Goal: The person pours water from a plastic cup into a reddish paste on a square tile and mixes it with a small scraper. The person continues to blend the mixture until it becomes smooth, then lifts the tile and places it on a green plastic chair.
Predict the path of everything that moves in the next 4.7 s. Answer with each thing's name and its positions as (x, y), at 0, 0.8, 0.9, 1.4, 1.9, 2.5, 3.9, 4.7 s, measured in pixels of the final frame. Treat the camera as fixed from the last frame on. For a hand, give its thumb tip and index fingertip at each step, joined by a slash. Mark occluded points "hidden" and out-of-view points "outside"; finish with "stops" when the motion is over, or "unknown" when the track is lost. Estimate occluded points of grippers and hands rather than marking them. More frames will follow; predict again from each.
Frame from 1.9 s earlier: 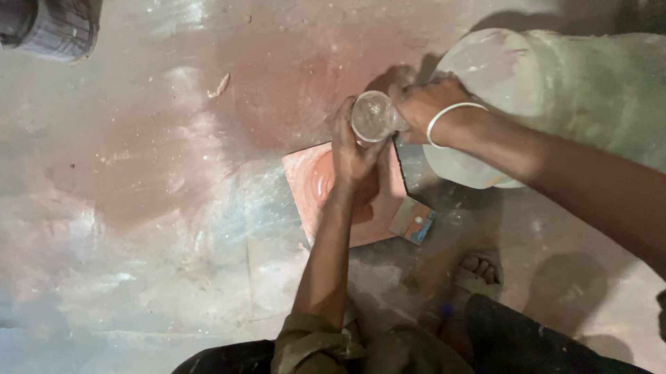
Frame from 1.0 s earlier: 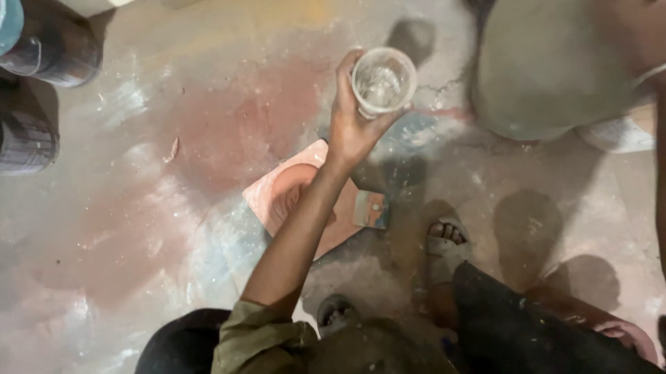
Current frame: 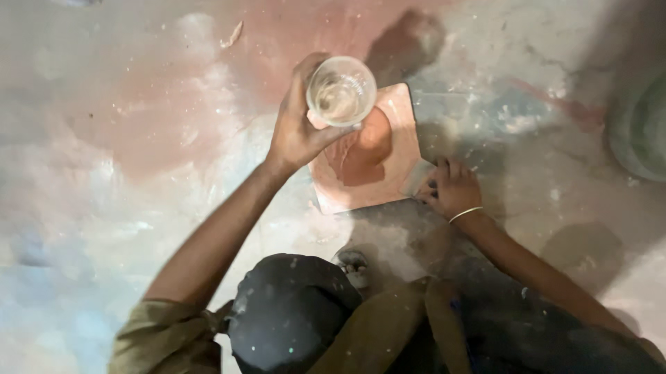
clear plastic cup: (341, 92) (253, 209) (241, 222) (125, 298) (106, 318) (150, 249) (152, 268) (157, 271)
small flat scraper: (423, 181) (404, 153) (401, 165) (306, 197) (241, 174) (228, 158) (159, 238) (213, 196)
left hand: (359, 129)/(320, 53) (280, 236)/(213, 184) (270, 249)/(199, 196) (169, 304)/(78, 292) (144, 310)/(73, 318) (174, 244)/(124, 247) (168, 257)/(129, 271) (174, 265)/(140, 276)
right hand: (422, 195)/(433, 169) (414, 134)/(413, 130) (417, 146)/(415, 142) (320, 174)/(321, 169) (254, 151)/(253, 147) (249, 135)/(247, 129) (185, 226)/(180, 224) (245, 170)/(246, 166)

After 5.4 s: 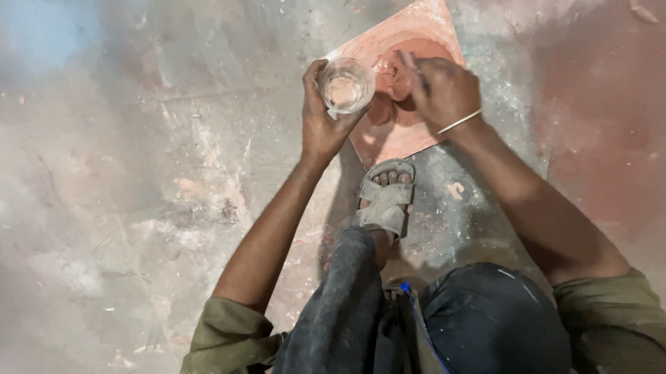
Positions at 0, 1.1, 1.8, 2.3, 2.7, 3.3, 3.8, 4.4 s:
clear plastic cup: (346, 86) (354, 86) (353, 91) (350, 89) (345, 91) (327, 89) (340, 87) (341, 88)
small flat scraper: (410, 73) (426, 69) (440, 52) (399, 81) (457, 26) (377, 83) (394, 73) (415, 44)
left hand: (370, 104)/(321, 59) (373, 111)/(336, 59) (371, 109)/(332, 60) (369, 109)/(328, 62) (364, 111)/(320, 63) (345, 106)/(297, 66) (360, 106)/(310, 60) (363, 111)/(316, 65)
right hand: (413, 73)/(421, 79) (437, 65)/(441, 60) (442, 39)/(443, 27) (412, 95)/(415, 87) (464, 19)/(470, 10) (397, 74)/(385, 73) (409, 67)/(408, 60) (409, 64)/(421, 53)

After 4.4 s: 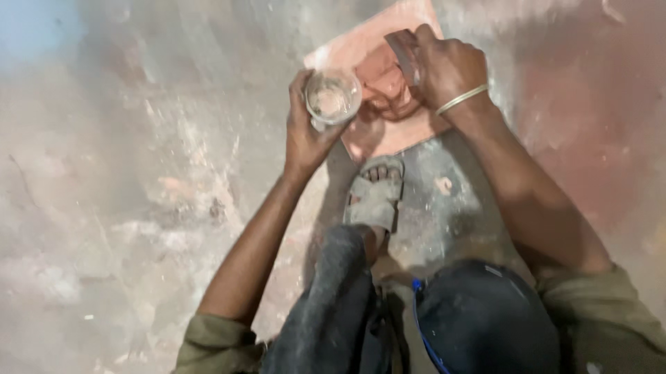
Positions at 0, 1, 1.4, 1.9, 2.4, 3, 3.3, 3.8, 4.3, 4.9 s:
clear plastic cup: (332, 98) (373, 125) (367, 119) (301, 116) (283, 137) (272, 141) stops
small flat scraper: (406, 58) (453, 133) (418, 139) (378, 82) (383, 69) (421, 125) (389, 130) (408, 69) (356, 85) (368, 78)
left hand: (353, 122)/(308, 75) (377, 140)/(365, 91) (378, 132)/(349, 85) (326, 127)/(280, 97) (307, 143)/(261, 119) (352, 170)/(351, 142) (351, 170)/(352, 145) (353, 171)/(351, 150) (348, 167)/(349, 147) (357, 158)/(355, 137)
right hand: (400, 77)/(411, 67) (459, 132)/(459, 124) (421, 140)/(428, 137) (391, 75)/(387, 62) (383, 73)/(380, 50) (430, 126)/(433, 120) (391, 126)/(402, 128) (412, 70)/(414, 62) (364, 96)/(358, 74) (381, 77)/(367, 52)

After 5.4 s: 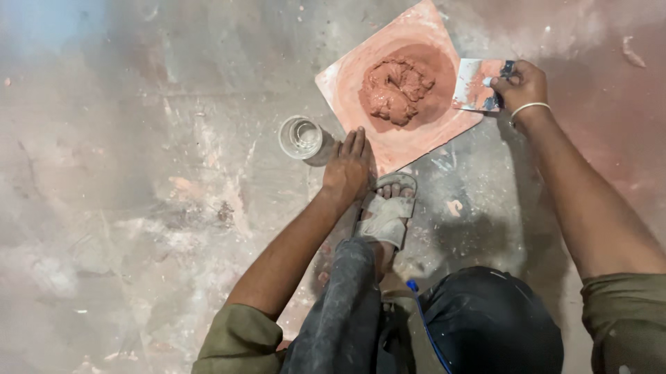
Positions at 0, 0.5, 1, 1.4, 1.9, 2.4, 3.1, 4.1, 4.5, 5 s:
clear plastic cup: (303, 138) (303, 138) (303, 138) (303, 138) (303, 138) (303, 138) (303, 138) (303, 138) (310, 125) (304, 129)
small flat scraper: (481, 85) (418, 68) (409, 93) (445, 50) (362, 89) (405, 90) (426, 140) (418, 45) (408, 81) (415, 68)
left hand: (369, 170)/(364, 137) (367, 170)/(366, 137) (368, 165)/(367, 138) (363, 172)/(366, 138) (367, 166)/(366, 144) (364, 168)/(366, 143) (362, 183)/(366, 144) (350, 143)/(339, 113) (332, 145)/(277, 120) (330, 141)/(281, 117)
right hand: (489, 82)/(495, 75) (410, 56)/(405, 44) (405, 120)/(406, 108) (450, 39)/(455, 27) (379, 87)/(361, 78) (403, 120)/(401, 105) (439, 146)/(438, 145) (420, 48)/(426, 57) (418, 74)/(425, 66) (422, 73)/(430, 64)

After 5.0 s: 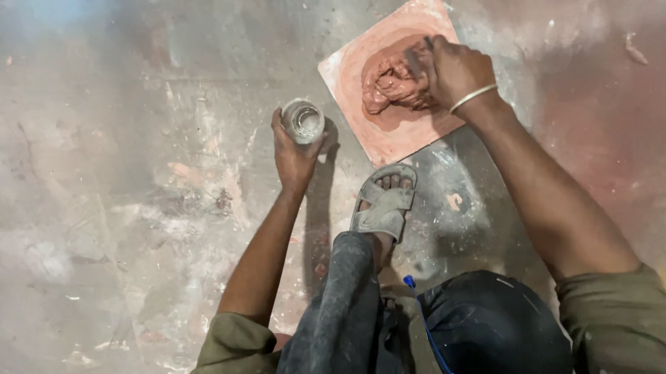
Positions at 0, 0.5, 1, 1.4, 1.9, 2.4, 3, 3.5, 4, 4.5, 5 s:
small flat scraper: (419, 62) (485, 101) (449, 76) (432, 53) (399, 110) (460, 42) (357, 107) (407, 91) (382, 65) (389, 127) (396, 99)
left hand: (329, 134)/(278, 107) (379, 179)/(376, 145) (387, 188)/(376, 148) (385, 189)/(376, 149) (370, 189)/(377, 148) (368, 188)/(374, 149) (367, 187)/(371, 150) (363, 184)/(368, 150) (368, 191)/(367, 152) (362, 169)/(363, 139) (366, 167)/(363, 136)
right hand: (427, 68)/(436, 59) (494, 108)/(490, 107) (454, 74)/(453, 67) (430, 43)/(428, 32) (408, 123)/(393, 107) (471, 25)/(479, 14) (362, 103)/(356, 98) (413, 121)/(411, 105) (384, 60)/(393, 56) (396, 149)/(397, 144) (404, 89)/(409, 88)

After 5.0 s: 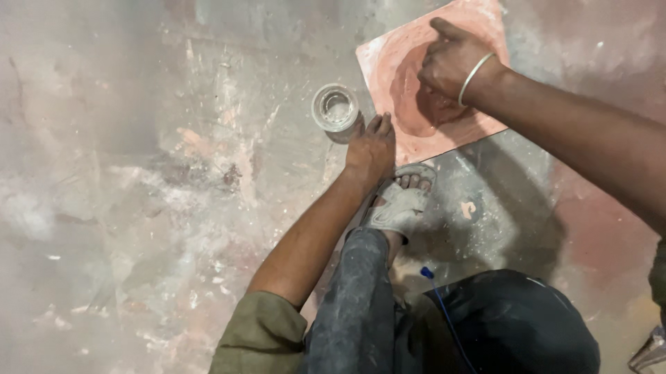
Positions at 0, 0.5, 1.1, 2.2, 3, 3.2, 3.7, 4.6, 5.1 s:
clear plastic cup: (335, 108) (335, 108) (335, 108) (374, 88) (438, 99) (438, 97) (435, 97) (304, 101) (300, 104)
small flat scraper: (432, 88) (474, 139) (471, 71) (463, 61) (478, 123) (467, 121) (461, 123) (432, 83) (427, 74)
left hand: (386, 155)/(387, 123) (391, 151)/(391, 124) (380, 150)/(378, 131) (394, 111)/(351, 65) (431, 125)/(445, 59) (429, 125)/(446, 65) (427, 109)/(449, 61) (322, 116)/(283, 76) (378, 142)/(386, 105)
right hand: (443, 80)/(447, 80) (485, 139)/(483, 138) (481, 78)/(483, 72) (459, 78)/(465, 49) (488, 127)/(487, 119) (475, 122)/(475, 115) (466, 124)/(465, 120) (438, 95)/(433, 80) (442, 85)/(441, 74)

